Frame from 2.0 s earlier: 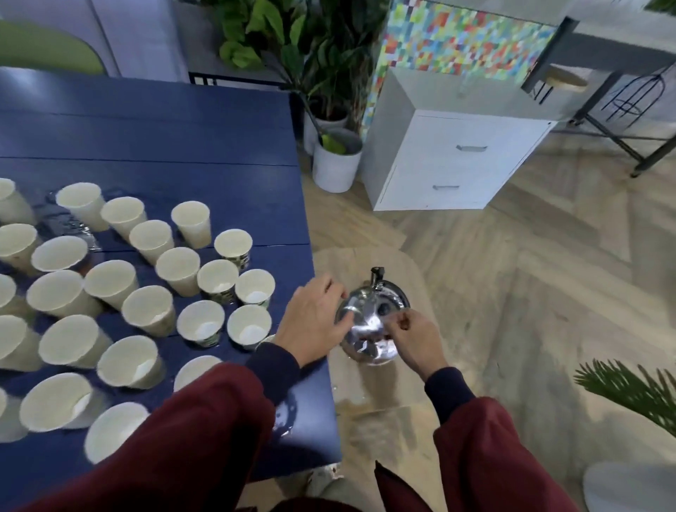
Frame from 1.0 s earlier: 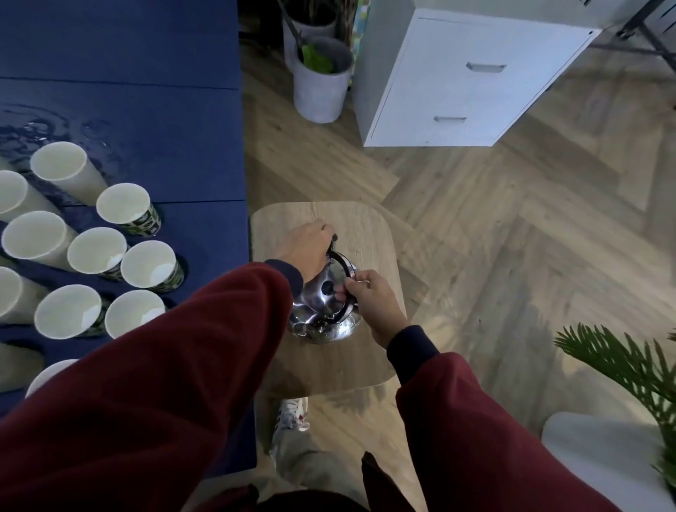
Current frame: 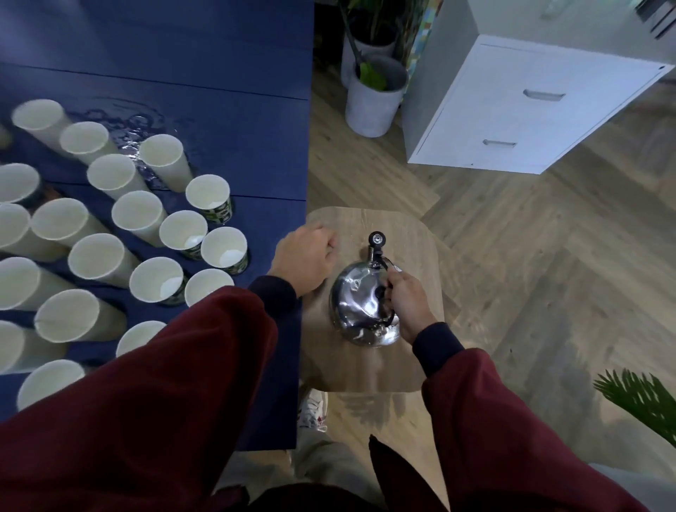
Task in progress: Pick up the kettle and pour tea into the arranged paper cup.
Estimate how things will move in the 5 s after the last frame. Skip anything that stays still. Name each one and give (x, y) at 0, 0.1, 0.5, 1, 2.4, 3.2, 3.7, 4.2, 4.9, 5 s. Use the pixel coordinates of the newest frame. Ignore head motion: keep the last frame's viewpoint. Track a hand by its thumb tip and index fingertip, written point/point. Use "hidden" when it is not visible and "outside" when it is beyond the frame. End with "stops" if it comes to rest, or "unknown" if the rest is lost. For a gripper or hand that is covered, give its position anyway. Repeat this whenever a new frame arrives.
stainless steel kettle: (365, 302) (366, 305) (366, 312) (314, 362) (304, 388) (301, 387) (283, 362) (260, 314) (278, 290) (278, 292)
left hand: (329, 246)/(329, 249) (319, 245)/(320, 247) (258, 248)/(254, 248) (226, 352)/(210, 313) (250, 373)/(228, 337) (248, 371)/(225, 328) (194, 324)/(187, 289) (219, 308)/(199, 273) (224, 315)/(207, 278) (223, 314)/(206, 279)
right hand: (389, 270)/(380, 285) (392, 271)/(383, 289) (406, 261)/(387, 276) (361, 282)/(356, 334) (279, 331)/(328, 349) (280, 325)/(329, 351) (289, 282)/(332, 324) (242, 244)/(293, 272) (248, 231)/(294, 248) (246, 234)/(295, 252)

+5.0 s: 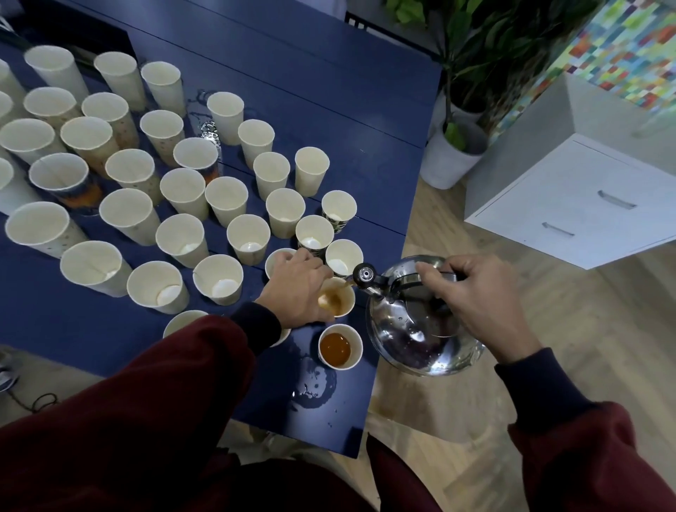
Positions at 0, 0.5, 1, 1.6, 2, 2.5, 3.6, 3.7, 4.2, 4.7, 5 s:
stainless steel kettle: (425, 316) (421, 315) (422, 301) (432, 290) (433, 285) (424, 281) (415, 207) (416, 208) (419, 209) (410, 193) (403, 161)
left hand: (340, 315)/(328, 280) (340, 315)/(329, 279) (332, 262)/(331, 240) (333, 261)/(333, 258) (334, 256)/(334, 251) (342, 245)/(335, 246) (343, 217)/(336, 195) (343, 217)/(339, 193) (345, 218)/(343, 181) (342, 179)/(337, 153) (316, 178)/(302, 142)
right hand: (421, 262)/(442, 286) (425, 262)/(448, 290) (440, 243)/(463, 280) (430, 230)/(460, 264) (431, 228)/(466, 261) (447, 218)/(469, 257) (414, 156)/(442, 183) (413, 156)/(442, 183) (419, 153)/(444, 183) (433, 125)/(455, 164) (423, 88)/(446, 130)

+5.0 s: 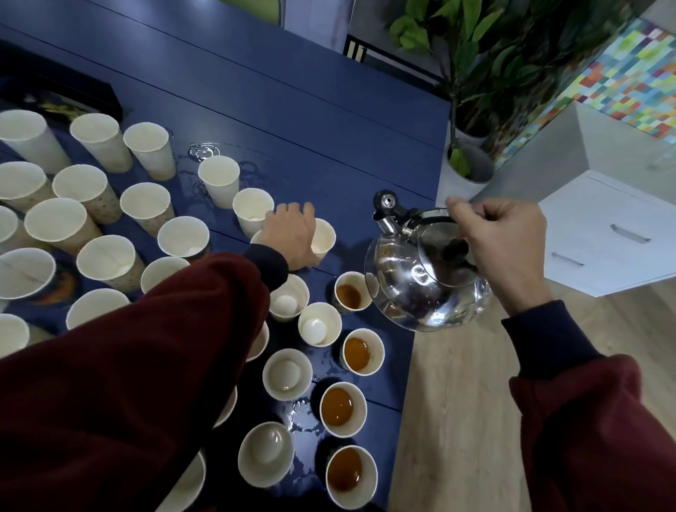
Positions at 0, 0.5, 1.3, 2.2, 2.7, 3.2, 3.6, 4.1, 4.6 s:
stainless steel kettle: (428, 271) (413, 255) (422, 262) (429, 289) (431, 383) (428, 389) (429, 386) (421, 394) (407, 442)
tall white paper cup: (319, 239) (338, 246) (336, 248) stops
left hand: (321, 258)/(304, 216) (339, 260)/(328, 231) (340, 263)/(329, 234) (339, 286)/(317, 266) (323, 349)/(312, 309) (322, 346)/(310, 312) (325, 345)/(311, 310) (326, 341)/(311, 304) (302, 392)/(288, 349)
right hand: (454, 194)/(480, 238) (412, 192)/(445, 224) (416, 197)/(448, 227) (460, 205)/(486, 252) (434, 297)/(478, 346) (422, 305)/(462, 346) (424, 303)/(464, 343) (440, 301)/(479, 365) (446, 341)/(487, 417)

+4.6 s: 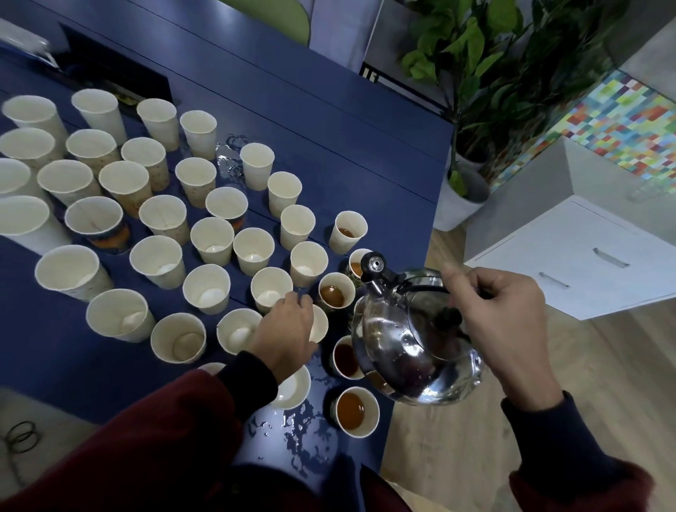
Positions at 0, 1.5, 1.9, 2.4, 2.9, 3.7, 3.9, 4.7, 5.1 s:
stainless steel kettle: (415, 339) (419, 381) (416, 391) (380, 427) outside outside outside outside outside
short green-patterned paper cup: (211, 368) (211, 368) (211, 368) (211, 368) (211, 368) (211, 368) (211, 368) (212, 391) (220, 388)
left hand: (320, 337)/(309, 301) (317, 349)/(309, 316) (318, 352)/(308, 322) (305, 391)/(303, 348) (289, 428)/(295, 379) (292, 432)/(289, 383) (293, 432)/(290, 382) (225, 417)/(184, 387) (217, 424)/(197, 384)
right hand: (448, 265)/(476, 315) (410, 311)/(450, 350) (415, 312)/(445, 358) (444, 349)/(444, 400) (382, 428)/(400, 486) (377, 444)/(389, 502) (379, 448)/(392, 506) (351, 442)/(360, 502) (286, 426)/(309, 472)

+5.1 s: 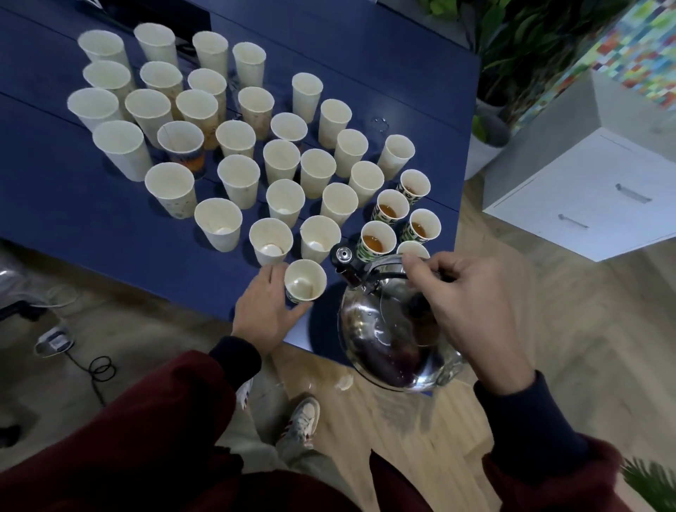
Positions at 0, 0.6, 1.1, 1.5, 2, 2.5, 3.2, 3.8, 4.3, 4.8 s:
stainless steel kettle: (400, 325) (390, 328) (384, 325) (382, 281) (401, 227) (416, 221) (420, 226) (433, 193) (434, 184) (441, 185)
left hand: (312, 302)/(290, 274) (318, 300)/(304, 263) (323, 297)/(300, 258) (312, 245)/(302, 228) (327, 252)/(313, 217) (330, 247)/(309, 231) (331, 254)/(307, 232) (349, 211)/(327, 187) (349, 207)/(332, 185) (350, 212)/(330, 192)
right hand: (407, 253)/(423, 291) (392, 258)/(407, 295) (401, 257)/(411, 298) (433, 204)/(428, 247) (418, 156)/(431, 194) (402, 154)/(413, 183) (409, 163)/(426, 195) (439, 115)/(442, 147) (427, 123)/(438, 157) (434, 127)/(445, 160)

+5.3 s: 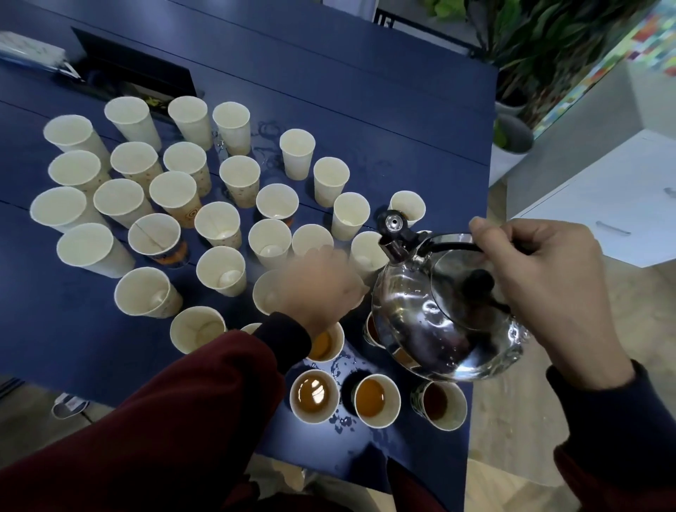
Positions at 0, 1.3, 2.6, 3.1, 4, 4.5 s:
stainless steel kettle: (448, 307) (474, 290) (435, 246) (436, 227) (440, 223) (424, 216)
left hand: (368, 281)/(340, 260) (377, 261)/(359, 224) (351, 221)/(337, 193) (357, 219)/(340, 197) (361, 222)/(343, 199) (345, 211)/(324, 184)
right hand: (477, 217)/(500, 272) (468, 205)/(481, 244) (474, 157)/(480, 205) (435, 145)/(451, 189) (431, 140)/(441, 180) (442, 133)/(462, 181)

